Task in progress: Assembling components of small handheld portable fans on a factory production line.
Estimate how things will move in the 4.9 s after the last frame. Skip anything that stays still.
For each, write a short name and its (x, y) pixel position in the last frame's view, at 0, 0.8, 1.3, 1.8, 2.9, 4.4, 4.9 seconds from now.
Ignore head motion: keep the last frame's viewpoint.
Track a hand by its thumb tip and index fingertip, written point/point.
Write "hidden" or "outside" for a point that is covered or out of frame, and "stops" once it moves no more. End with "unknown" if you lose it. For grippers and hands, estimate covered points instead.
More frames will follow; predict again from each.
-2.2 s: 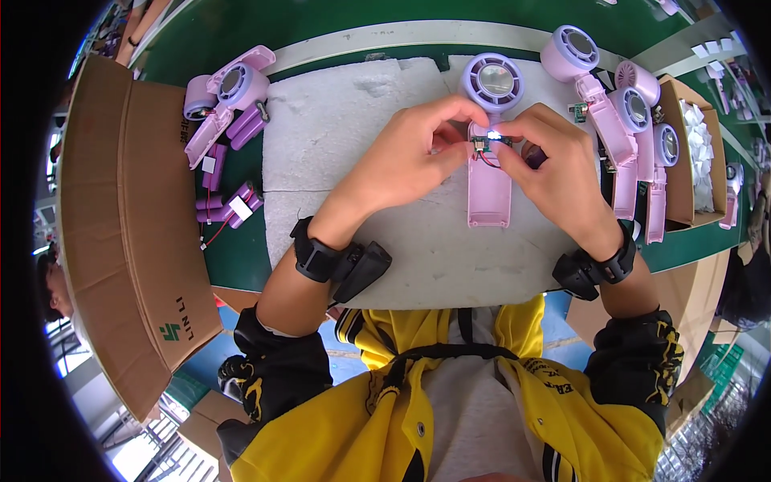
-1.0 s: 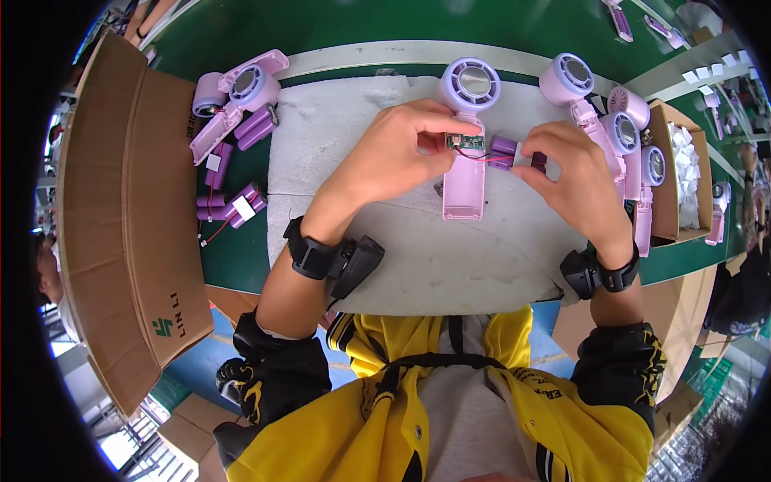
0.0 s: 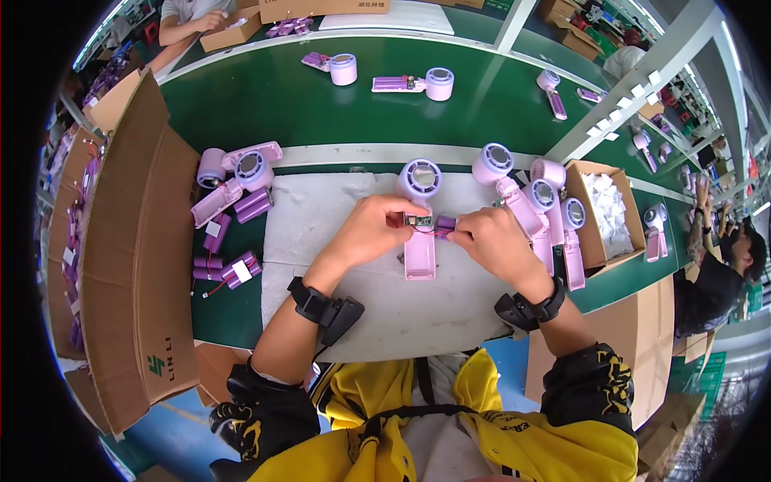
purple battery pack: (449, 227) (451, 224) (440, 220) (462, 225) (453, 241) (422, 241) (416, 238)
right hand: (461, 232)/(469, 232) (464, 230)/(468, 229) (450, 225)/(458, 221) (622, 200)/(625, 196) (470, 283)/(424, 218) (428, 273)/(423, 238) (424, 272)/(423, 222)

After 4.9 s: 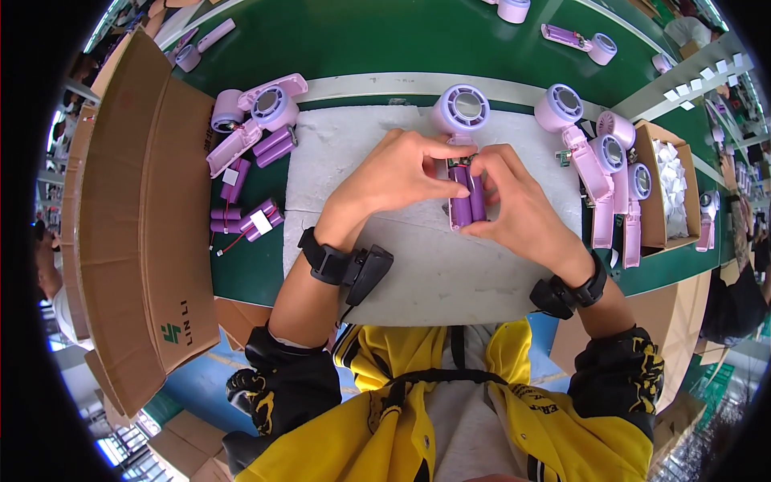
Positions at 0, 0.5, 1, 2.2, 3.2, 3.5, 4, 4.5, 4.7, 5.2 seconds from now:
pink handheld fan with open handle: (463, 147) (465, 156) (467, 155) (575, 38) stops
purple battery pack: (466, 195) (467, 205) (476, 208) (587, 57) stops
small green circuit board: (459, 161) (470, 166) (484, 161) hidden hidden hidden hidden hidden hidden hidden
pink handheld fan with open handle: (247, 100) (247, 100) (247, 100) (247, 100) (247, 103) (250, 69) (464, 179) (480, 172) stops
purple battery pack: (260, 221) (260, 221) (260, 221) (266, 220) (493, 194) (491, 190) (502, 161) (508, 167) (518, 172) (498, 204)
small green circuit board: hidden hidden hidden hidden hidden hidden (429, 183) (441, 183) (439, 186) (457, 185)
left hand: (459, 190)/(470, 155) (468, 198)/(481, 157) (484, 178)/(493, 141) (266, 225)/(271, 195) (233, 115)/(235, 92) (235, 86)/(221, 58) (441, 153)/(452, 111) (443, 204)/(448, 180) (439, 203)/(446, 185) (456, 199)/(468, 185)
right hand: (468, 227)/(471, 171) (474, 237)/(470, 174) (494, 211)/(489, 157) (451, 158)/(450, 153) (441, 156)/(438, 166) (436, 153)/(433, 160) (446, 158)/(459, 147) (462, 171)/(480, 157) (471, 173)/(488, 159) (476, 201)/(482, 191)

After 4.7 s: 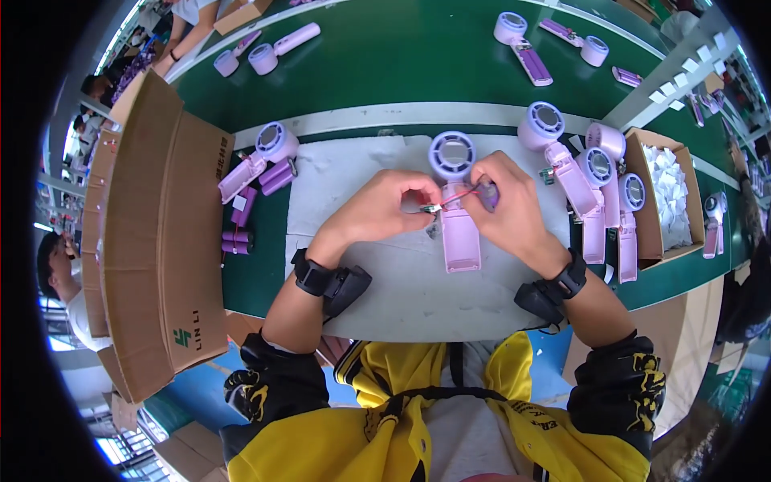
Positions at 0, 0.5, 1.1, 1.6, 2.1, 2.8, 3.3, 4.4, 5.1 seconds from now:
purple battery pack: (488, 193) (485, 223) (489, 218) (488, 222) (489, 224) (501, 205) (490, 217) stops
small green circuit board: (430, 208) (444, 207) (447, 207) (445, 208) (449, 208) (439, 203) (440, 207) (434, 196) (441, 187)
left hand: (431, 224)/(437, 208) (445, 221)/(456, 207) (446, 221)/(458, 206) (434, 211)/(458, 206) (443, 222)/(457, 214) (448, 221)/(448, 212) (450, 205)/(451, 204) (432, 217)/(437, 200) (436, 211)/(441, 186)
right hand: (460, 196)/(474, 182) (464, 223)/(467, 212) (469, 220)/(470, 207) (469, 222)/(468, 211) (468, 223)/(466, 215) (470, 196)/(471, 187) (458, 216)/(461, 210) stops

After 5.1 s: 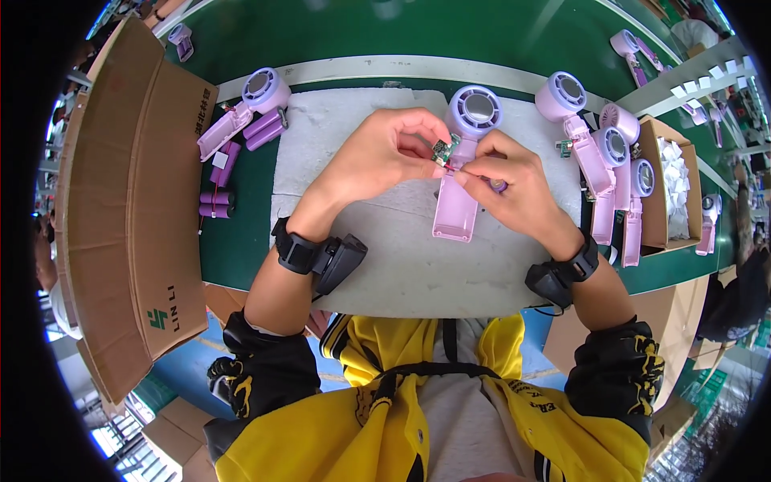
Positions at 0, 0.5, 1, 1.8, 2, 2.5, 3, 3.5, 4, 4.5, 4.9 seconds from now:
purple battery pack: (496, 183) (495, 178) (503, 172) (506, 168) (506, 169) (509, 164) (513, 171) (509, 172) (509, 173) (516, 164) (512, 172)
small green circuit board: (446, 149) (465, 160) (476, 152) (481, 154) (481, 155) (473, 152) (472, 159) (471, 159) (472, 157) (473, 160) (464, 147)
left hand: (438, 175)/(445, 148) (448, 173)/(463, 144) (454, 167)/(465, 147) (456, 169)/(467, 149) (455, 169)/(467, 149) (463, 173)/(470, 141) (460, 178)/(473, 146) (460, 179)/(478, 144) (462, 177)/(480, 144) (463, 157)/(481, 148) (451, 149)/(472, 136)
right hand: (463, 179)/(468, 176) (461, 174)/(470, 147) (469, 169)/(479, 140) (475, 166)/(481, 138) (474, 166)/(481, 138) (477, 157)/(485, 138) (485, 165)/(490, 151) (484, 166)/(489, 151) (485, 165)/(489, 150) (483, 166)/(494, 150) (509, 171)/(497, 149)

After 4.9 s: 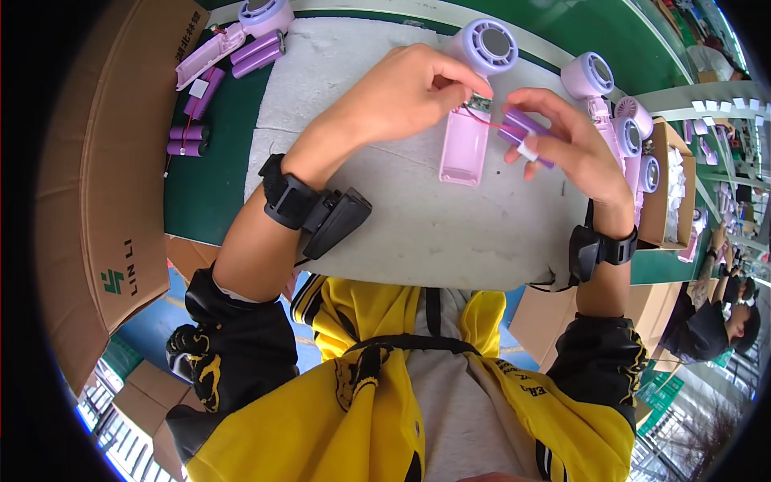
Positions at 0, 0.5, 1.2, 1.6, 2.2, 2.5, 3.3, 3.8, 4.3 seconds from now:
purple battery pack: (528, 137) (510, 128) (509, 129) (506, 128) (517, 131) (513, 134) (509, 168) (517, 155) (465, 150)
left hand: (464, 103)/(488, 94) (451, 114)/(483, 97) (454, 116)/(482, 99) (452, 112)/(481, 97) (461, 114)/(488, 98) (452, 111)/(481, 92) (460, 117)/(478, 88) (464, 108)/(481, 90) (465, 101)/(482, 87)
right hand: (524, 136)/(513, 112) (528, 139)/(531, 129) (526, 142)/(529, 133) (526, 139)/(526, 131) (662, 164)/(667, 155) (506, 151)/(504, 114) (529, 203)/(486, 105) (527, 202)/(501, 100) (470, 193)/(475, 119)

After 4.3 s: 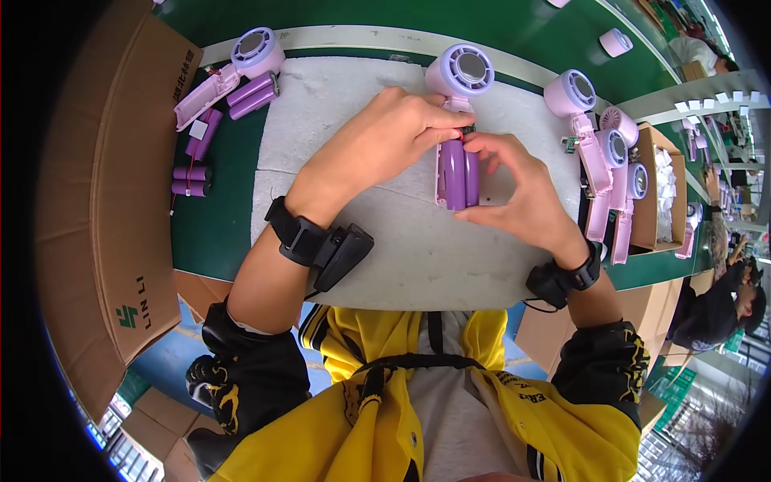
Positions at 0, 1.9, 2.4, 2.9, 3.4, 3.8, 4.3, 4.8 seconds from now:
pink handheld fan with open handle: (458, 118) (480, 84) outside stops
purple battery pack: (458, 174) (477, 121) (519, 7) stops
pink handheld fan with open handle: (230, 76) (230, 76) (235, 82) (385, 24) (486, 137) stops
purple battery pack: (253, 95) (253, 95) (253, 95) (253, 95) (253, 95) (248, 96) (556, 194) (519, 150)
small green circuit board: hidden hidden hidden hidden (403, 138) (403, 138) (405, 135) (419, 135)
left hand: (454, 131)/(470, 116) (453, 148)/(471, 110) (279, 66)/(272, 31) (398, 45)/outside (410, 79)/(384, 53) (240, 116)/(247, 77) (428, 159)/(442, 99) (427, 155)/(442, 123)
right hand: (465, 217)/(465, 147) (473, 145)/(477, 99) (462, 136)/(464, 113) (498, 115)/(516, 77) (452, 139)/(472, 78) (455, 124)/(475, 69) (484, 115)/(465, 108) (459, 146)/(471, 117)

